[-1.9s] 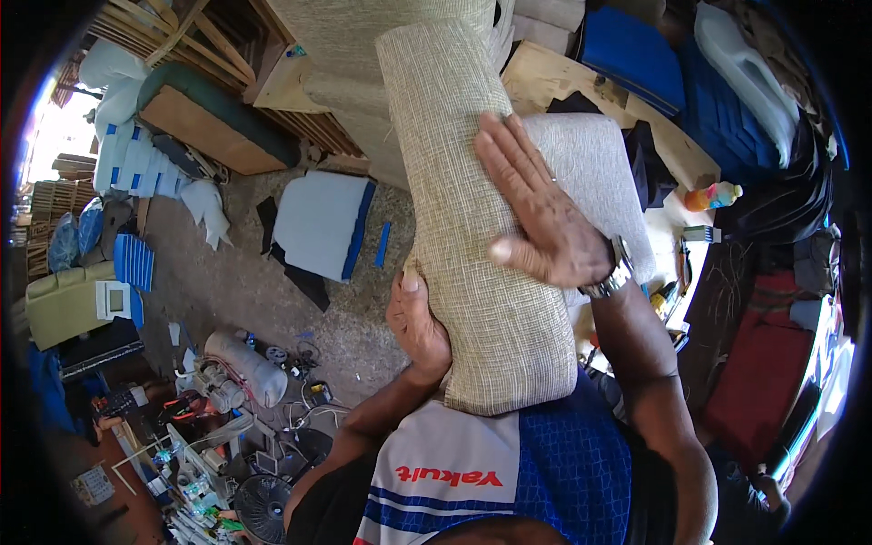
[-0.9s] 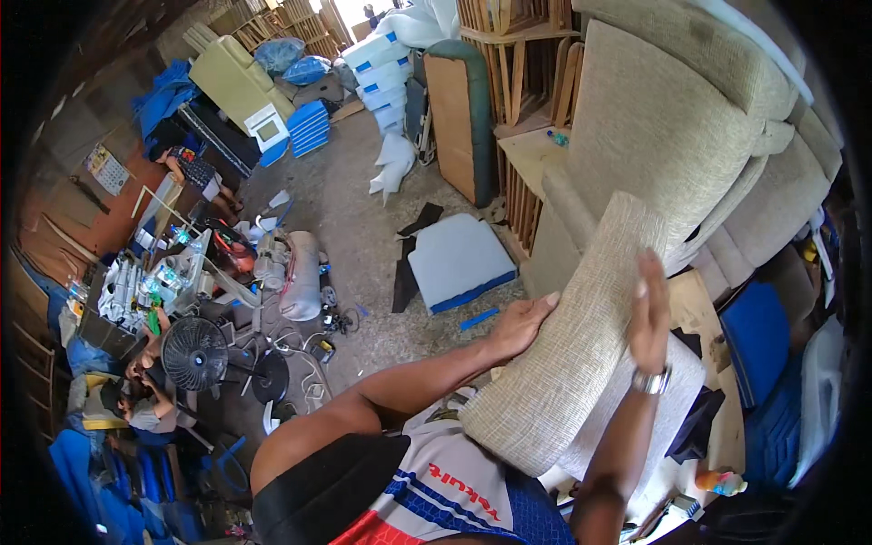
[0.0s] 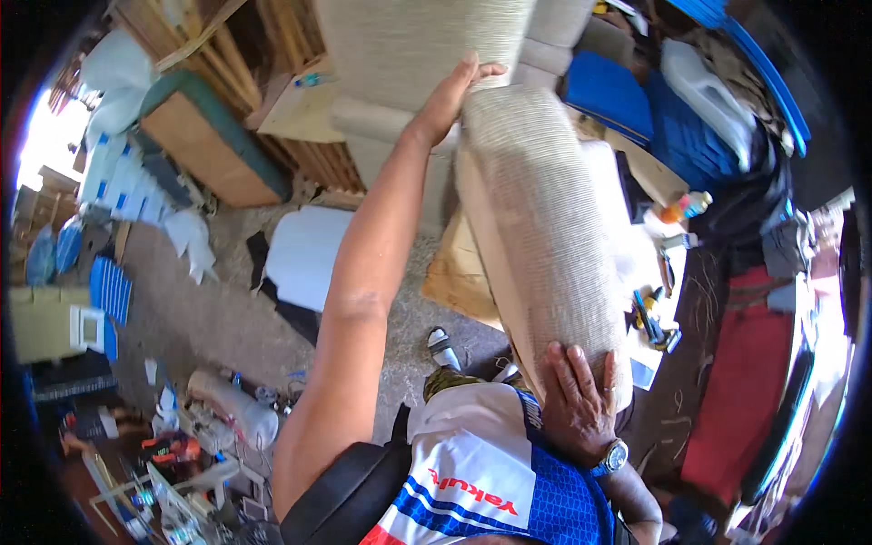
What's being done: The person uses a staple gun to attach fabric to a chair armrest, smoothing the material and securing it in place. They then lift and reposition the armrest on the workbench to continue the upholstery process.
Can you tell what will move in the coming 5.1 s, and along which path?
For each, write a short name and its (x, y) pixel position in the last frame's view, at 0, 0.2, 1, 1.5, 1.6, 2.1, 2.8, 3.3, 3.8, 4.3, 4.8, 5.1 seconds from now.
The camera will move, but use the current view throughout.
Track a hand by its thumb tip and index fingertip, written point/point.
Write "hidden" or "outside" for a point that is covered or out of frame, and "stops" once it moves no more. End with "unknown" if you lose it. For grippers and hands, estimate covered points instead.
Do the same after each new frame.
beige fabric-covered chair armrest: (542, 245) (558, 249) (584, 294) (575, 324) (578, 325) (572, 324) (577, 311) (582, 346) (597, 332) (569, 329) (598, 329) (595, 328)
left hand: (475, 56)/(503, 72) (490, 89)/(521, 97) (426, 169)/(452, 188) (601, 255)/(607, 286) (616, 253)/(625, 279) (694, 348)/(710, 348) (705, 355)/(708, 352) (714, 339)/(727, 347) (574, 285)/(605, 329) (687, 384)/(691, 392) (627, 337)/(660, 350) (598, 341)/(633, 362)
right hand: (554, 400)/(546, 363) (562, 413)/(554, 385) (660, 347)/(664, 340) (672, 397)/(666, 375) (682, 393)/(671, 365) (678, 381)/(669, 381) (694, 364)/(669, 369) (674, 401)/(661, 406) (676, 399)/(667, 398) (675, 400)/(664, 396) (664, 384)/(664, 384) (672, 390)/(662, 381)

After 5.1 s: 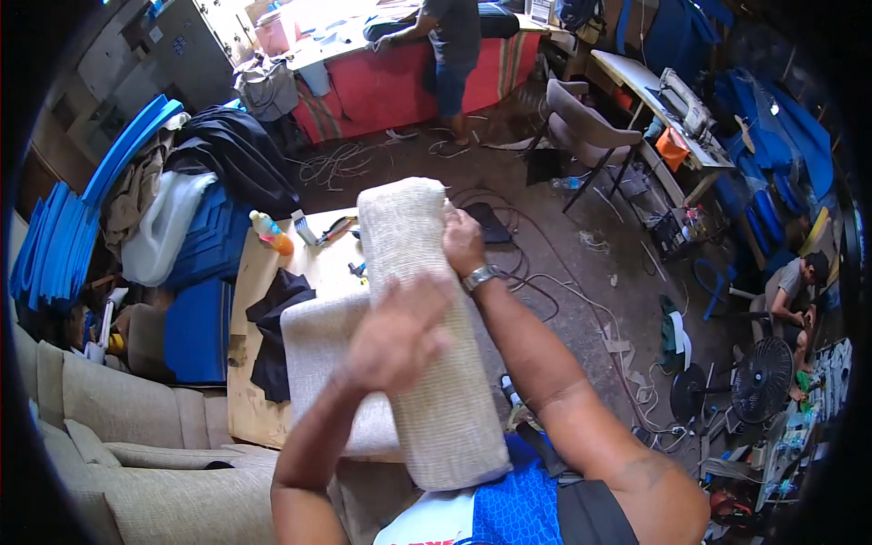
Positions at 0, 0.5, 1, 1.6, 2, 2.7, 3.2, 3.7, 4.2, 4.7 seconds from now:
beige fabric-covered chair armrest: (429, 334) (397, 345) (425, 330) (413, 252) (401, 247) (432, 290) (438, 300) (420, 317) (387, 344) (424, 327)
orange pneumatic staple gun: (399, 273) (399, 273) (399, 273) (376, 312) (388, 305) (444, 300) (428, 308) (440, 285) (431, 303) (427, 306)
left hand: (445, 343)/(447, 290) (340, 219)/(349, 222) (406, 262)/(371, 232) (435, 293)/(415, 241) (432, 290)/(394, 232) (408, 272)/(404, 218) (413, 288)/(410, 221) (295, 255)/(311, 238) (325, 302)/(321, 311) (425, 308)/(391, 271)
right hand: (447, 206)/(442, 218) (420, 214)/(412, 230) (425, 211)/(414, 230) (410, 280)/(404, 267) (416, 291)/(415, 282) (497, 285)/(485, 265) (480, 302)/(470, 276) (493, 287)/(479, 276) (487, 294)/(478, 287) (488, 294)/(481, 291)

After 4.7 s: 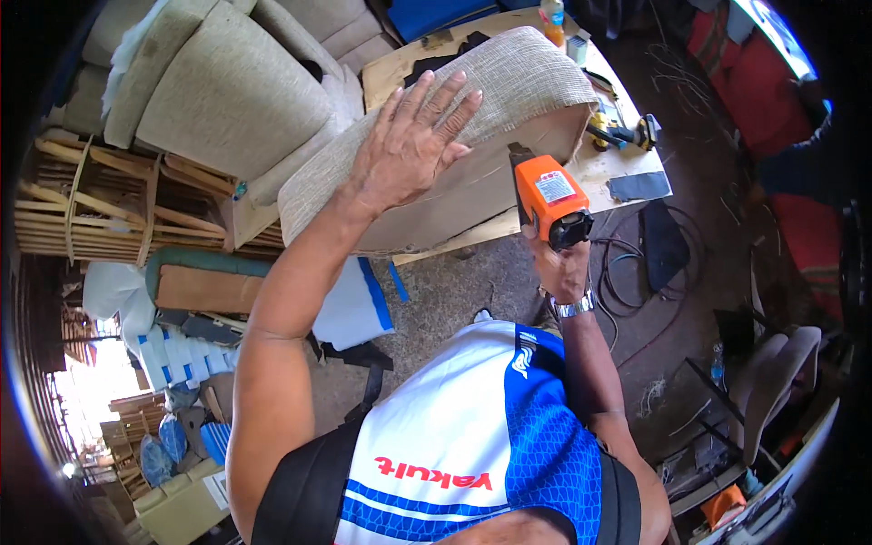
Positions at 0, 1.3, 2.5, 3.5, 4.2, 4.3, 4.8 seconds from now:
beige fabric-covered chair armrest: (436, 150) (439, 153) (496, 107) (437, 169) (406, 160) (383, 173) (388, 202)
orange pneumatic staple gun: (548, 198) (568, 290) (637, 257) (585, 187) (594, 185) stops
left hand: (465, 148)/(481, 97) (467, 119)/(443, 72) (466, 127)/(432, 89) (298, 187)/(292, 185) (244, 223)/(256, 202) (242, 204)/(262, 198) (407, 320)/(413, 278)
right hand: (528, 234)/(534, 227) (553, 312)/(575, 292) (636, 289)/(640, 278) (578, 171)/(581, 174) (524, 86)/(501, 104) (480, 113)/(458, 130) (463, 164)/(447, 166)

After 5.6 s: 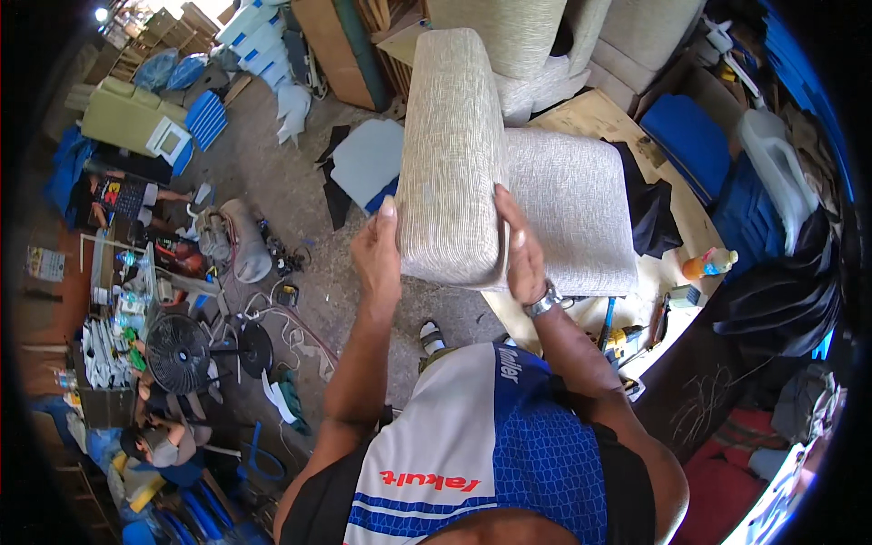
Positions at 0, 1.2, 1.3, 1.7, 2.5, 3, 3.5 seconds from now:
beige fabric-covered chair armrest: (456, 170) (459, 168) (459, 169) (452, 169) (471, 184) (521, 200) (527, 229)
left hand: (386, 205)/(401, 207) (407, 254)/(400, 240) (413, 256)/(408, 243) (432, 269)/(438, 259) (516, 90)/(501, 80) (533, 163)/(566, 177) (591, 324)/(631, 344)
right hand: (517, 231)/(500, 195) (594, 169)/(557, 164) (621, 109)/(631, 79) (435, 256)/(439, 198) (424, 309)/(418, 285) (602, 330)/(638, 368) (573, 362)/(567, 318)

